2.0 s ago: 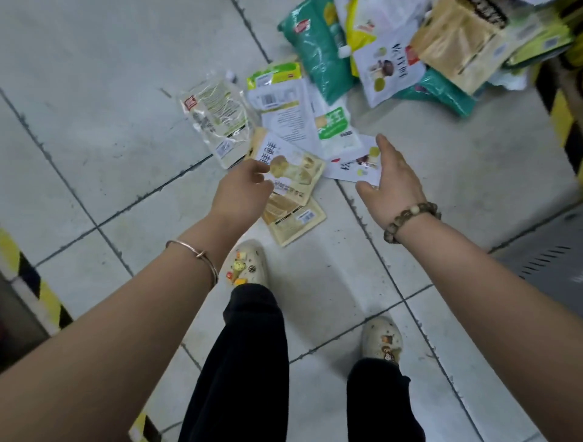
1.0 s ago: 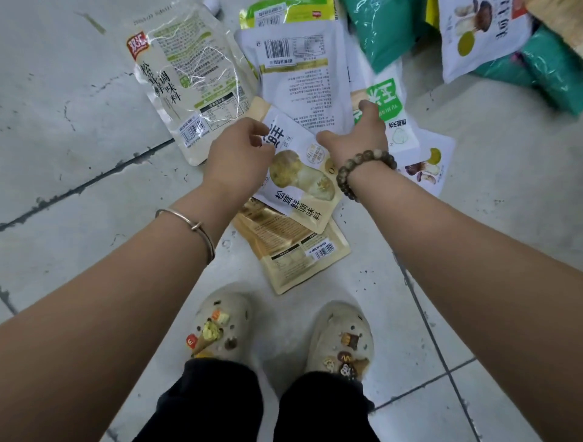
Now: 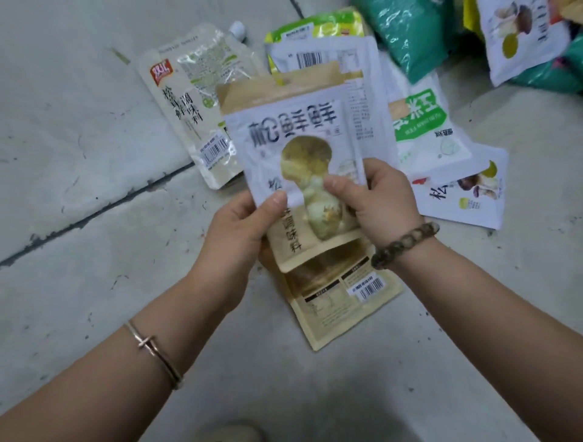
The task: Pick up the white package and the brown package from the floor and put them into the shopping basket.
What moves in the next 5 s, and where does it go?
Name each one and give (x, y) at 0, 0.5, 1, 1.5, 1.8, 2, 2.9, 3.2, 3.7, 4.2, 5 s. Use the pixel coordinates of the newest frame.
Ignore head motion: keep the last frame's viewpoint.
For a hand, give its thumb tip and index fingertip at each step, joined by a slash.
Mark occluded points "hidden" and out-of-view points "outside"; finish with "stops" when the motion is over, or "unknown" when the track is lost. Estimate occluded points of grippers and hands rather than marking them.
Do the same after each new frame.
white and tan seasoning pouch: (296, 166) (249, 165) (240, 169) (236, 139) hidden hidden hidden hidden hidden hidden hidden
white spout pouch with red label: (363, 96) (333, 115) (361, 95) (337, 151) (250, 199) (213, 211) (342, 162) outside hidden hidden hidden
golden brown spout pouch: (332, 284) (332, 284) (332, 284) (332, 284) (332, 284) (336, 264) (577, 180) outside hidden hidden hidden
left hand: (289, 195)/(291, 185) (262, 182)/(268, 174) (245, 181)/(248, 172) (271, 170)/(297, 170) (246, 220)/(255, 207) (213, 229)/(219, 217) (331, 169)/(341, 163) outside unknown
right hand: (323, 178)/(335, 179) (336, 122)/(388, 62) (385, 87)/(395, 82) (369, 144)/(373, 106) (319, 189)/(338, 156) (307, 225)/(342, 173) outside unknown

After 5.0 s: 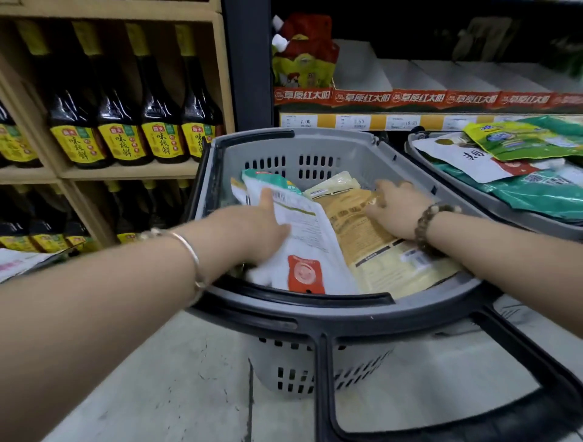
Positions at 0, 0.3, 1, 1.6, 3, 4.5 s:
white spout pouch with red label: (301, 237) (327, 249) (321, 250) (266, 267) hidden hidden
golden brown spout pouch: (378, 239) (390, 237) (378, 233) hidden hidden hidden
left hand: (282, 226)/(273, 188) (320, 238)/(312, 208) (333, 274)/(319, 220) outside/(5, 196) outside outside
right hand: (360, 203)/(374, 184) (337, 233)/(342, 231) (325, 252)/(337, 225) (98, 186)/(118, 149) outside outside

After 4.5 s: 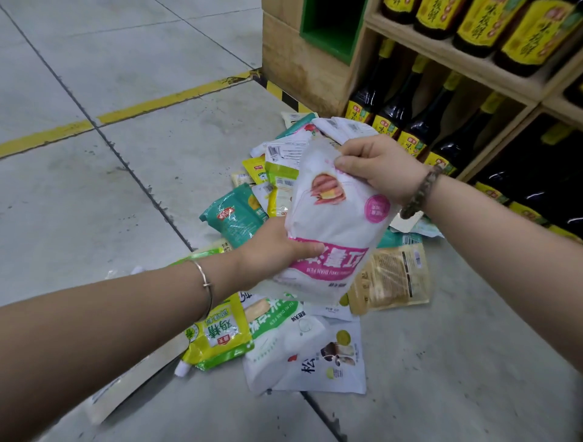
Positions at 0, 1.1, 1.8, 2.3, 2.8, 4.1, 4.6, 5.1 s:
white and pink starch bag: (335, 219) (262, 294) (247, 300) (241, 304) (232, 299) (383, 250) (514, 212) hidden
flat brown pouch: (390, 278) (396, 309) (397, 340) (338, 290) (333, 286) (565, 259) outside hidden
white pouch with mushroom picture: (332, 308) (332, 308) (332, 308) (312, 292) (296, 279) (500, 253) outside hidden
left hand: (320, 252)/(323, 234) (261, 290)/(264, 292) (246, 288)/(245, 295) (239, 294)/(240, 303) (230, 288)/(227, 299) (379, 243)/(384, 240) (499, 187)/(504, 200) unknown
right hand: (331, 166)/(331, 176) (373, 296)/(385, 271) (375, 321)/(385, 314) (346, 266)/(348, 277) (328, 257)/(339, 269) outside outside unknown

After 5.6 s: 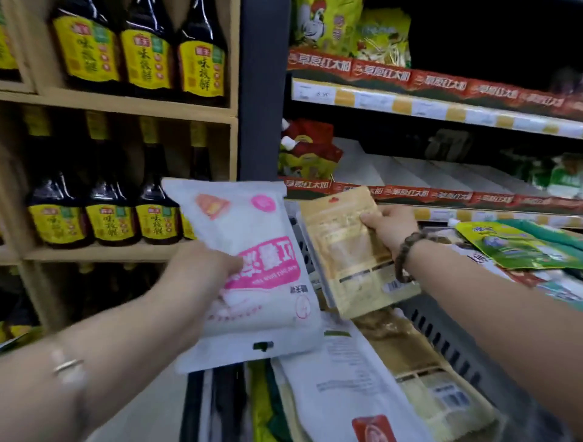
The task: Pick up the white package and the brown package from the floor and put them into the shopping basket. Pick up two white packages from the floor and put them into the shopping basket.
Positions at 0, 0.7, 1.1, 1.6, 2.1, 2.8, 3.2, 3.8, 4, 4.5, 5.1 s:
white and pink starch bag: (251, 269) (297, 282) (287, 282) (282, 279) (264, 290) stops
flat brown pouch: (358, 251) (346, 285) (354, 281) stops
left hand: (246, 266)/(245, 268) (280, 266)/(266, 244) (307, 289)/(292, 267) (302, 291)/(284, 272) (142, 245)/(142, 229) outside outside outside outside outside outside
right hand: (360, 215)/(360, 221) (337, 271)/(336, 250) (312, 281)/(312, 272) (309, 279)/(310, 271) (187, 239)/(190, 201) outside outside outside outside outside outside

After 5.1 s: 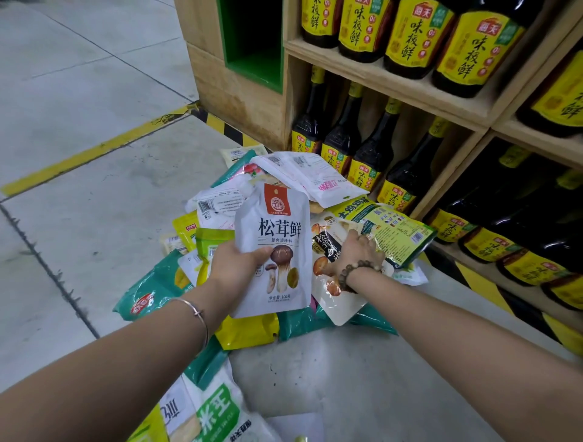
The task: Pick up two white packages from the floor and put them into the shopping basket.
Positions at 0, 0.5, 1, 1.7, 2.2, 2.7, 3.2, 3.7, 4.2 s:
white spout pouch with red label and mushrooms: (271, 250) (277, 242) (339, 219) (516, 146) outside hidden outside outside outside
cream mushroom pouch with black stripe: (335, 264) (355, 249) (414, 227) outside outside hidden outside outside outside
left hand: (268, 248)/(269, 242) (264, 233)/(265, 228) (319, 195)/(318, 194) (479, 110)/(481, 117) outside unknown
right hand: (323, 266)/(352, 235) (366, 242)/(371, 235) (442, 228)/(453, 221) outside unknown

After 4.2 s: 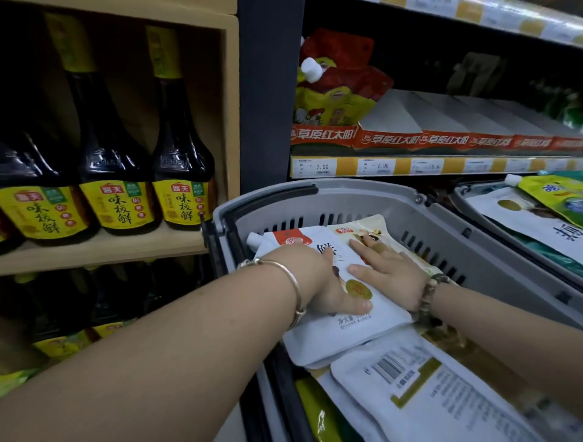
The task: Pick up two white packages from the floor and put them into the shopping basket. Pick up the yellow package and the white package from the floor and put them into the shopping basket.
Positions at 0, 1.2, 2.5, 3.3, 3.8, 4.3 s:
white and green corn starch bag: outside outside outside outside outside (8, 439)
left hand: (367, 304)/(329, 245) outside outside outside outside outside
right hand: (349, 267)/(346, 237) outside/(6, 290) outside outside outside outside/(5, 419)

